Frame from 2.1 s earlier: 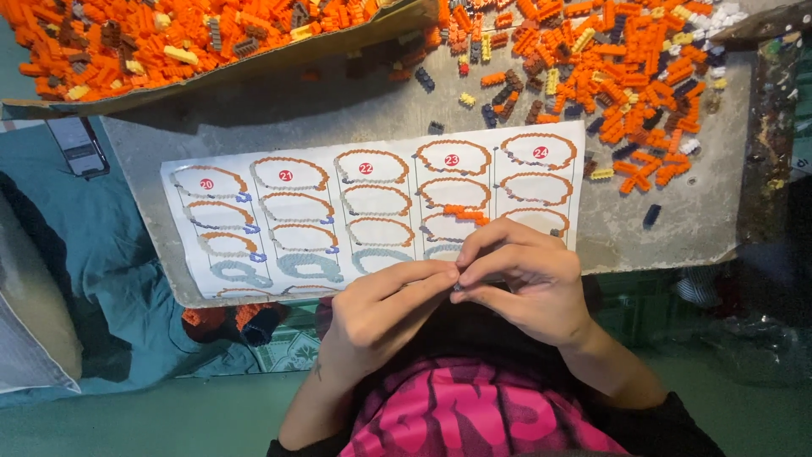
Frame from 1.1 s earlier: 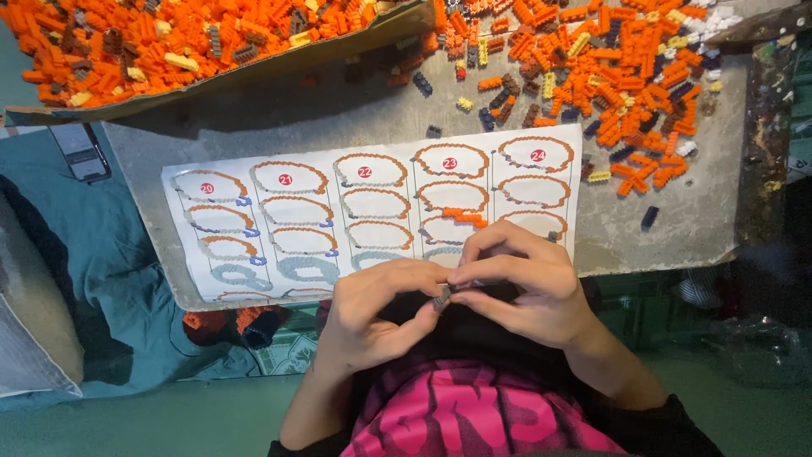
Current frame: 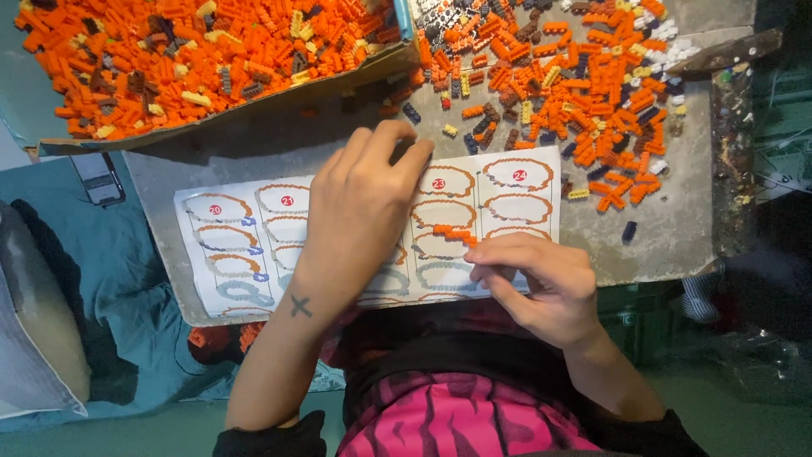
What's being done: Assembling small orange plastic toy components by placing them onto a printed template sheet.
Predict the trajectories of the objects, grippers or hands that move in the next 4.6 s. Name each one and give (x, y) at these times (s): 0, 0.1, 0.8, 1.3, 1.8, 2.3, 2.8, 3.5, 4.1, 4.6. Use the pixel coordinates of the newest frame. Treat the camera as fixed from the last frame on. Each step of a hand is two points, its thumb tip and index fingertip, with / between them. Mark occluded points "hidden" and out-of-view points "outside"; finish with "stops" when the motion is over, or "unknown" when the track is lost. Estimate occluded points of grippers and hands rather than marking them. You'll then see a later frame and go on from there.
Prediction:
small gray brick cluster: (481, 279) (480, 277) (456, 271) (444, 272) (445, 273) (444, 270) (442, 271) (442, 269) (442, 276) (439, 285)
tiny gray brick: (419, 193) (419, 202) (415, 266) (437, 273) (439, 272) (438, 270) (436, 271) (437, 269) (437, 277) (435, 285)
left hand: (417, 164)/(424, 152) (415, 159)/(421, 152) (415, 269)/(419, 261) (431, 275)/(435, 268) (432, 272)/(435, 265) (432, 273)/(435, 266) (432, 272)/(437, 267) (433, 269)/(438, 262) (432, 275)/(438, 270) (436, 285)/(436, 279)
right hand: (481, 266)/(472, 260) (481, 266)/(475, 259) (459, 277)/(463, 269) (450, 279)/(452, 269) (451, 282)/(452, 270) (450, 277)/(452, 268) (445, 279)/(450, 273) (444, 274)/(447, 270) (445, 276)/(454, 271) (443, 289)/(446, 283)

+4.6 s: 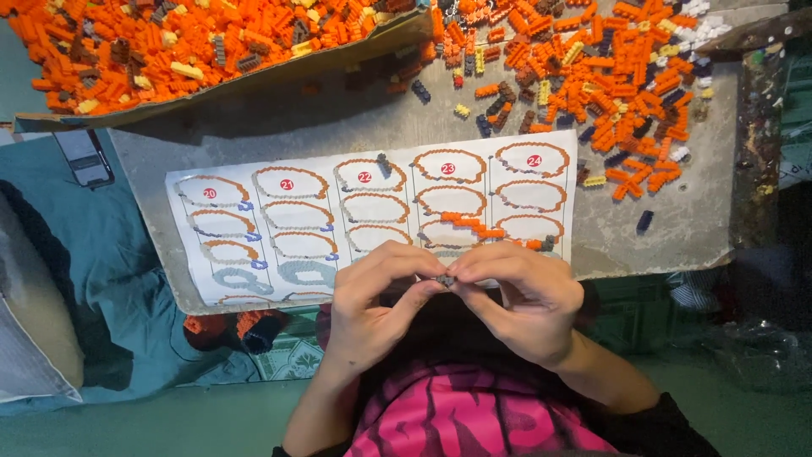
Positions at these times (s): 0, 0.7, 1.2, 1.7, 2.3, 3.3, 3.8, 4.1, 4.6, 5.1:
stepped orange brick strip: (492, 234) (492, 234) (487, 227) (481, 224) (480, 225) (428, 215) stops
small gray brick cluster: (448, 281) (440, 285) (433, 253) (428, 227) (428, 224) (431, 223) (429, 223) (431, 223) (430, 223) hidden
left hand: (445, 280)/(445, 274) (439, 281)/(442, 273) (424, 230)/(426, 221) stops
right hand: (451, 284)/(456, 278) (463, 270)/(473, 257) (458, 218)/(449, 216) (463, 213)/(453, 218) (460, 214)/(452, 218) (458, 216)/(442, 216) (458, 217)/(441, 217) (458, 217)/(441, 217) (458, 219)/(438, 219) (455, 225)/(437, 216)

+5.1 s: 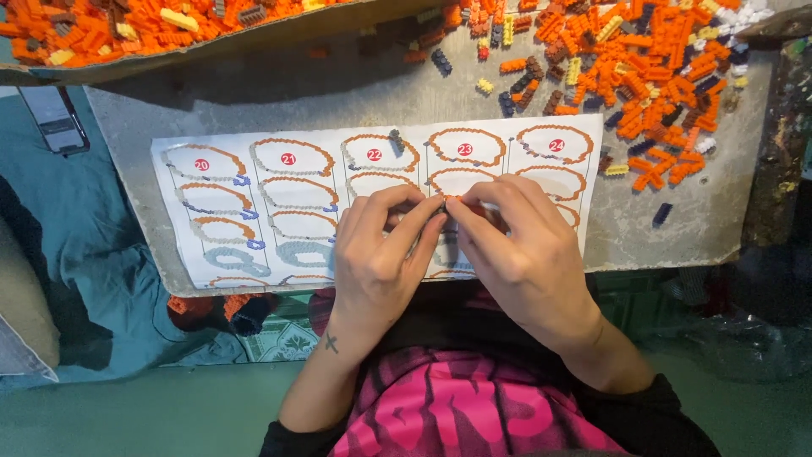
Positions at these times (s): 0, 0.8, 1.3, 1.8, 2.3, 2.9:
stepped orange brick strip: (449, 201) (440, 251) (443, 240) (443, 238) (442, 243) (439, 247)
small orange brick: (513, 66) (507, 67) (507, 56) (501, 60) (498, 61) (452, 210)
right hand: (470, 210)/(453, 200) (518, 65)/(527, 71) (522, 57)/(531, 57) (531, 51)/(547, 61) (520, 52)/(539, 68) (466, 208)/(460, 200)

